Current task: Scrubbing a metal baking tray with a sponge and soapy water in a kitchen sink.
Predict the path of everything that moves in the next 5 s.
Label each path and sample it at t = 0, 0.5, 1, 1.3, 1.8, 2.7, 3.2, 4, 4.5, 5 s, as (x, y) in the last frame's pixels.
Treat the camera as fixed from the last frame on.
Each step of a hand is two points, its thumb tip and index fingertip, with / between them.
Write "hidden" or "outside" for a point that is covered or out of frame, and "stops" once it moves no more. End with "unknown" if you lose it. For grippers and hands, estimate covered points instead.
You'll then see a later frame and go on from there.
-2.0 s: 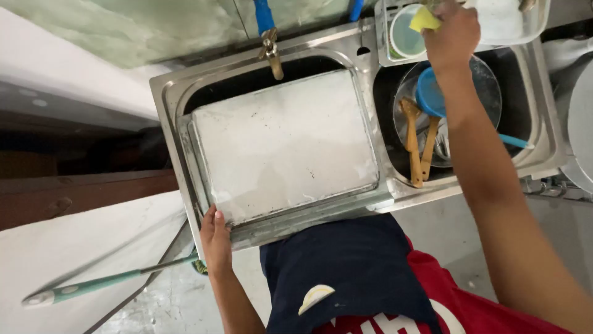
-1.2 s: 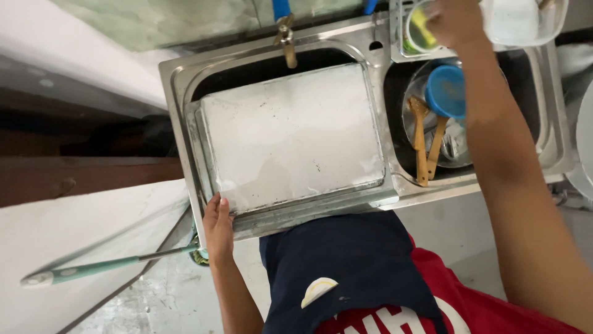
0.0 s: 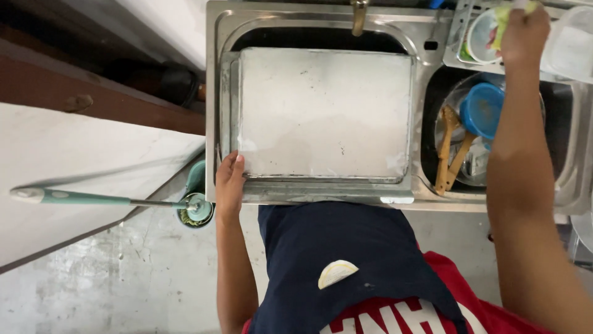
yellow sponge: (505, 20) (304, 120) (306, 116) hidden hidden (251, 90) (302, 77) (295, 98) (290, 111) (263, 100)
left hand: (239, 158)/(240, 153) (236, 153)/(242, 165) (245, 153)/(246, 164) (246, 152)/(247, 166) (246, 152)/(248, 164) (245, 151)/(249, 165) (249, 149)/(252, 163) (251, 149)/(252, 164) (253, 148)/(255, 161) (251, 147)/(252, 159)
right hand: (519, 10)/(518, 8) (305, 143)/(296, 119) (315, 132)/(303, 103) (328, 70)/(331, 53) (317, 70)/(326, 56) (245, 107)/(245, 78) (304, 96)/(302, 67) (280, 81)/(280, 56) (296, 112)/(286, 105) (265, 108)/(257, 98)

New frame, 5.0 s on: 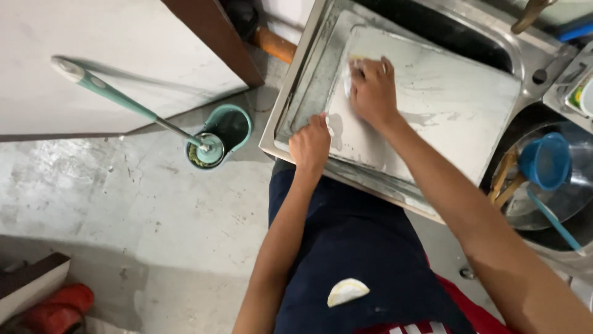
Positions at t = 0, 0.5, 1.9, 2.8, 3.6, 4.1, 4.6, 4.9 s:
flat metal baking tray: (422, 109) (423, 106) (424, 120) (407, 112) (417, 113) (425, 111) (425, 111) (417, 111)
yellow sponge: (356, 71) (350, 66) (350, 53) (316, 140) (355, 144) (336, 154) (343, 157) (364, 165)
left hand: (321, 116)/(315, 129) (322, 117)/(317, 131) (324, 150)/(325, 128) (333, 156)/(318, 131) (317, 142)/(322, 130) (315, 140)/(325, 136) (313, 141)/(321, 137) (308, 141)/(316, 137)
right hand: (354, 81)/(351, 66) (355, 81)/(338, 64) (357, 64)/(346, 52) (324, 145)/(310, 133) (353, 157)/(350, 143) (344, 161)/(329, 160) (341, 173)/(337, 165) (367, 180)/(356, 172)

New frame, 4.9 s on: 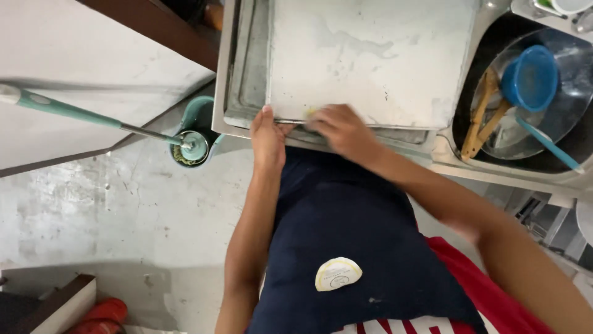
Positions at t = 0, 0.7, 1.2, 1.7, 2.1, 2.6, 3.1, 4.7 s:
flat metal baking tray: (371, 48) (371, 47) (370, 43) (360, 45) (355, 47) (348, 46) (357, 51) (338, 58)
yellow sponge: (314, 117) (339, 118) (441, 115) (438, 108) (429, 99) hidden hidden (408, 130)
left hand: (264, 107)/(273, 102) (264, 106)/(268, 102) (267, 106)/(273, 103) (277, 100)/(253, 81) (342, 118)/(322, 66) (337, 119)/(326, 64) (339, 118)/(330, 60) (325, 119)/(315, 59)
right hand: (318, 131)/(310, 126) (338, 127)/(335, 124) (448, 118)/(440, 122) (434, 125)/(433, 115) (410, 136)/(419, 106) (418, 23)/outside (444, 70)/(448, 35) (414, 139)/(414, 117)

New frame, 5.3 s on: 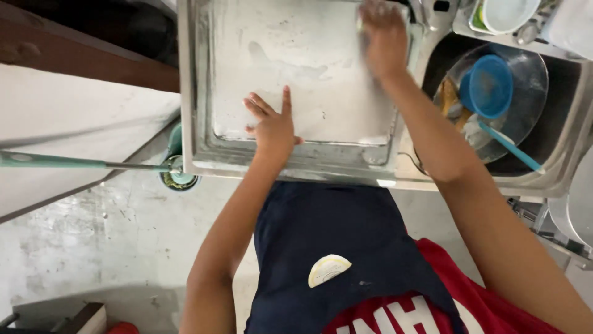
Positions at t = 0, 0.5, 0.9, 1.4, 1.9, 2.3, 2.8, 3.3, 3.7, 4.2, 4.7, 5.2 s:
yellow sponge: (365, 20) (335, 132) (356, 6) (366, 48) (360, 56) (362, 119) (373, 60) (335, 86) (337, 58) (328, 34) (306, 139) (306, 25)
left hand: (300, 144)/(285, 88) (304, 142)/(281, 86) (308, 142)/(284, 88) (307, 140)/(281, 86) (305, 146)/(279, 89) (303, 145)/(278, 88) (306, 140)/(281, 86) (283, 115)/(247, 66) (284, 116)/(248, 65) (283, 115)/(248, 63) (283, 113)/(245, 59) (285, 119)/(248, 65)
right hand: (365, 26)/(357, 13) (339, 157)/(327, 131) (342, 42)/(352, 0) (359, 80)/(360, 46) (343, 90)/(359, 55) (355, 152)/(363, 116) (353, 105)/(379, 56) (334, 119)/(336, 74) (329, 99)/(338, 61) (324, 71)/(330, 35) (315, 165)/(307, 138) (306, 54)/(308, 24)

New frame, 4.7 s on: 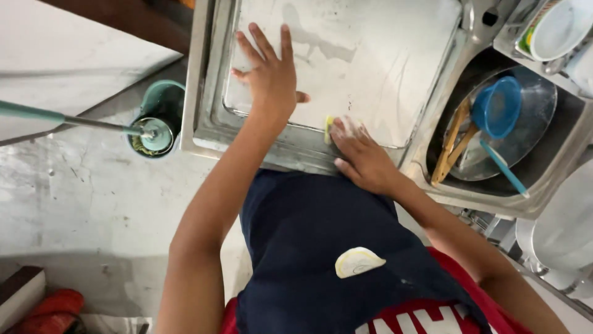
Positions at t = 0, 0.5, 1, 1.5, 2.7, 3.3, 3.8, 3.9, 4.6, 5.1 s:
yellow sponge: (334, 129) (357, 6) (339, 36) (309, 98) (312, 6) (278, 95) hidden hidden hidden hidden
left hand: (307, 96)/(283, 27) (307, 103)/(284, 35) (306, 102)/(283, 35) (298, 96)/(272, 33) (279, 90)/(277, 72) (342, 172)/(327, 136) (343, 174)/(338, 120) (344, 174)/(337, 121) (346, 178)/(340, 122) (348, 173)/(339, 119)
right hand: (339, 157)/(334, 127) (349, 38)/(361, 6) (340, 71)/(346, 34) (317, 129)/(313, 97) (321, 32)/(316, 3) (293, 123)/(282, 101) unknown

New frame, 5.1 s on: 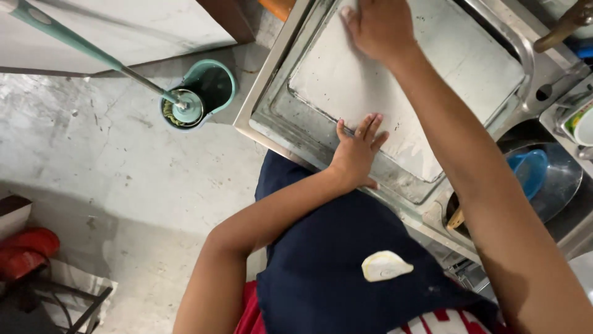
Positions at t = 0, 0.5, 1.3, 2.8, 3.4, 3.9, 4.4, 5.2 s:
flat metal baking tray: (404, 76) (411, 78) (417, 79) (459, 62) (420, 89) (421, 94) stops
yellow sponge: hidden (430, 10) (487, 153) (487, 167) (492, 153) outside (592, 111) outside
left hand: (373, 187)/(383, 133) (380, 191)/(387, 135) outside (533, 30)/outside (389, 134)/(391, 136) (364, 151)/(370, 147) (348, 141)/(352, 127) (352, 134)/(349, 125)
right hand: (345, 14)/outside (395, 46)/(411, 27) (476, 150)/(485, 145) (529, 164)/(500, 155) (476, 152)/(493, 137) outside (592, 118)/outside outside

